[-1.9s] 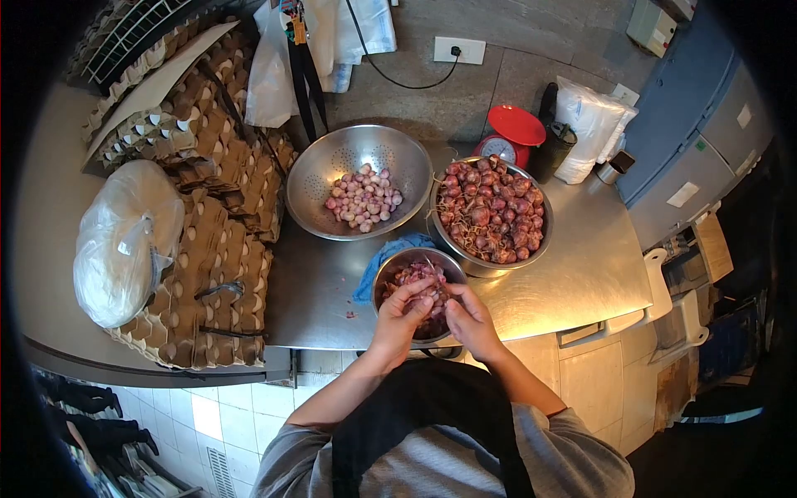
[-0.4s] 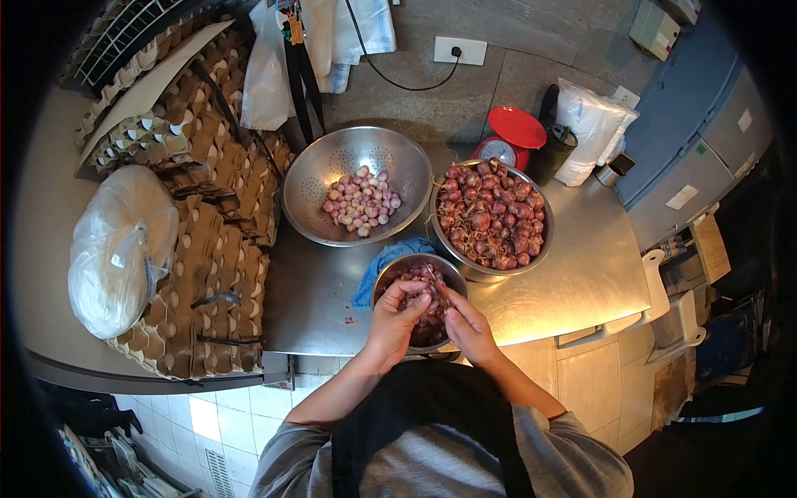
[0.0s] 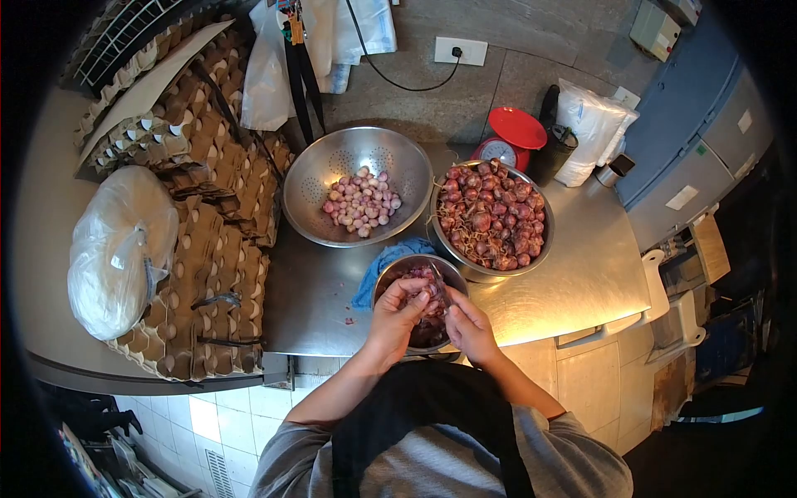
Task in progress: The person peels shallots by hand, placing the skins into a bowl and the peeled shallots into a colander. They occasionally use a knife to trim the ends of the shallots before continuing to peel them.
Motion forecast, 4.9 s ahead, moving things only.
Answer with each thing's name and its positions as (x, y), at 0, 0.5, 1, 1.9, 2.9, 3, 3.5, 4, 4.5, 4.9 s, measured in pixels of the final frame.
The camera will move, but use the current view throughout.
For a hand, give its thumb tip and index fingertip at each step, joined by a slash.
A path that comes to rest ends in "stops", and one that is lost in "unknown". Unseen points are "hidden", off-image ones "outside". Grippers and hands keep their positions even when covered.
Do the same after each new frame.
right hand: (453, 308)/(442, 287) (456, 307)/(444, 287) (463, 304)/(451, 285) (442, 320)/(439, 291) (441, 314)/(437, 288) (445, 311)/(437, 290) (456, 304)/(449, 281) (444, 312)/(438, 291) (450, 308)/(441, 287) (459, 301)/(452, 278)

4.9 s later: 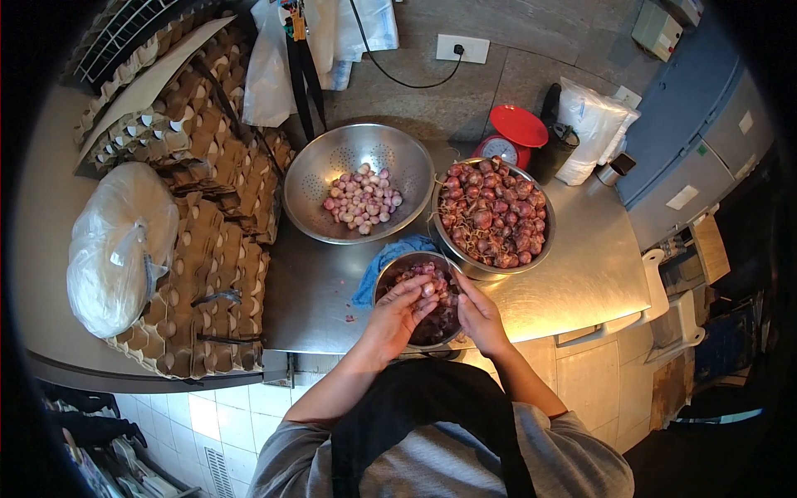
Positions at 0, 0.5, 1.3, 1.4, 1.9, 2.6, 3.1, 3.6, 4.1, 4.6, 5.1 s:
small paring knife: (456, 283) (433, 289) (446, 284) (451, 284) (445, 289) (439, 296) (449, 292) (442, 288) (456, 273) (432, 294) (434, 296)
right hand: (461, 298)/(454, 275) (445, 312)/(439, 286) (455, 302)/(448, 284) (458, 299)/(451, 279) (455, 314)/(446, 284) (453, 319)/(445, 293) (459, 310)/(450, 288) (456, 310)/(447, 290) (471, 294)/(465, 275) (446, 315)/(440, 284) (448, 317)/(440, 289)

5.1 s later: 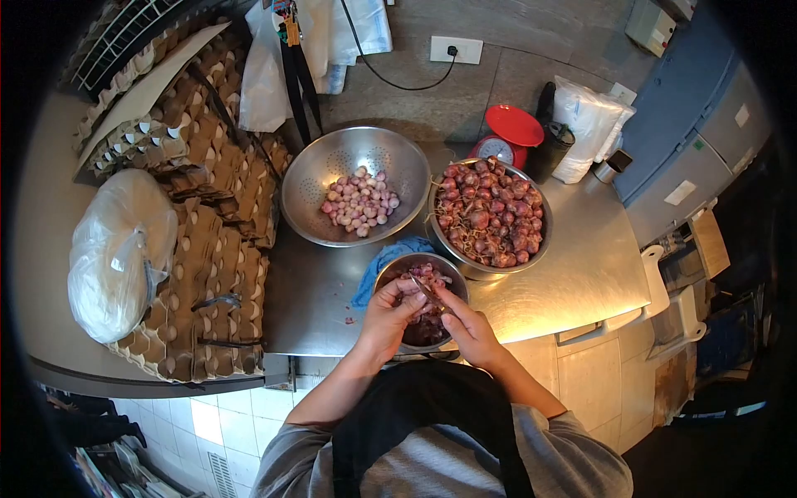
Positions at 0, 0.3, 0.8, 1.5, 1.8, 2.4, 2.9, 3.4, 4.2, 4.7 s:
small paring knife: (431, 296) (435, 297) (435, 295) (439, 290) (444, 289) (448, 304) (468, 301) (494, 286) (448, 315) (449, 288)
shallot: hidden hidden hidden hidden hidden hidden (480, 219) (464, 248) (440, 321) (428, 308)
left hand: (419, 296)/(420, 287) (420, 296)/(419, 286) (421, 297)/(420, 289) (420, 293)/(422, 282) (414, 293)/(418, 277) (435, 209)/(438, 200) (478, 225)/(482, 206) (470, 253)/(463, 238) (448, 330)/(433, 317) (416, 307)/(413, 295)
right hand: (446, 317)/(437, 289) (447, 317)/(438, 293) (447, 315)/(437, 293) (451, 310)/(438, 293) (453, 304)/(444, 286) (454, 319)/(446, 308) (480, 320)/(467, 312) (505, 300)/(489, 282) (457, 326)/(447, 304) (465, 293)/(446, 297)

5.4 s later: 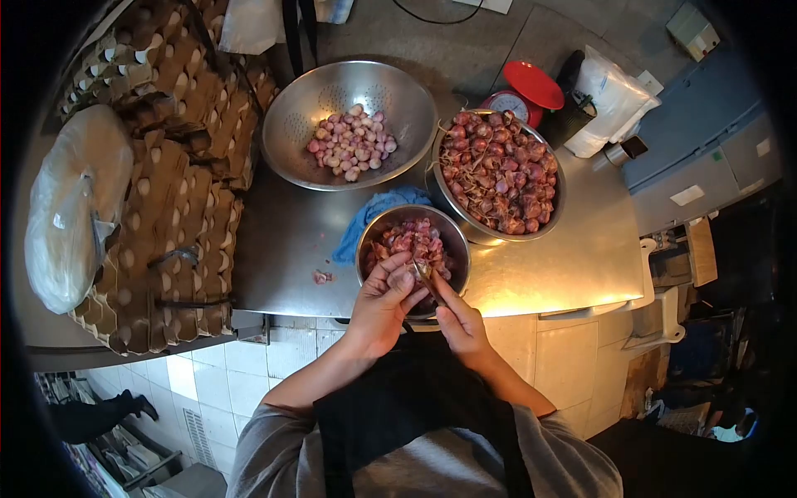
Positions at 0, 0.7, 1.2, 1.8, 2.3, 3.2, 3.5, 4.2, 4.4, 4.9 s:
small paring knife: (430, 284) (430, 285) (447, 250) (451, 249) (444, 249) (441, 249) (443, 248) (431, 267) (430, 263) (447, 251)
shallot: (405, 278) (422, 287) (431, 269) (423, 264) (410, 254) (420, 253) (419, 256) (402, 277) (411, 284) hidden
left hand: (406, 275)/(409, 255) (422, 295)/(416, 274) (424, 270)/(418, 250) (426, 270)/(427, 249) (413, 265)/(407, 244) (412, 259)/(415, 239) (409, 251)/(422, 243) (402, 279)/(423, 232) (410, 290)/(434, 238) (378, 138)/(360, 107)
right hand: (437, 310)/(437, 277) (439, 309)/(443, 278) (457, 278)/(448, 259) (465, 264)/(451, 255) (453, 278)/(448, 244) (452, 275)/(441, 252) (456, 271)/(447, 249) (449, 286)/(442, 257) (443, 285)/(439, 255) (456, 282)/(449, 256)

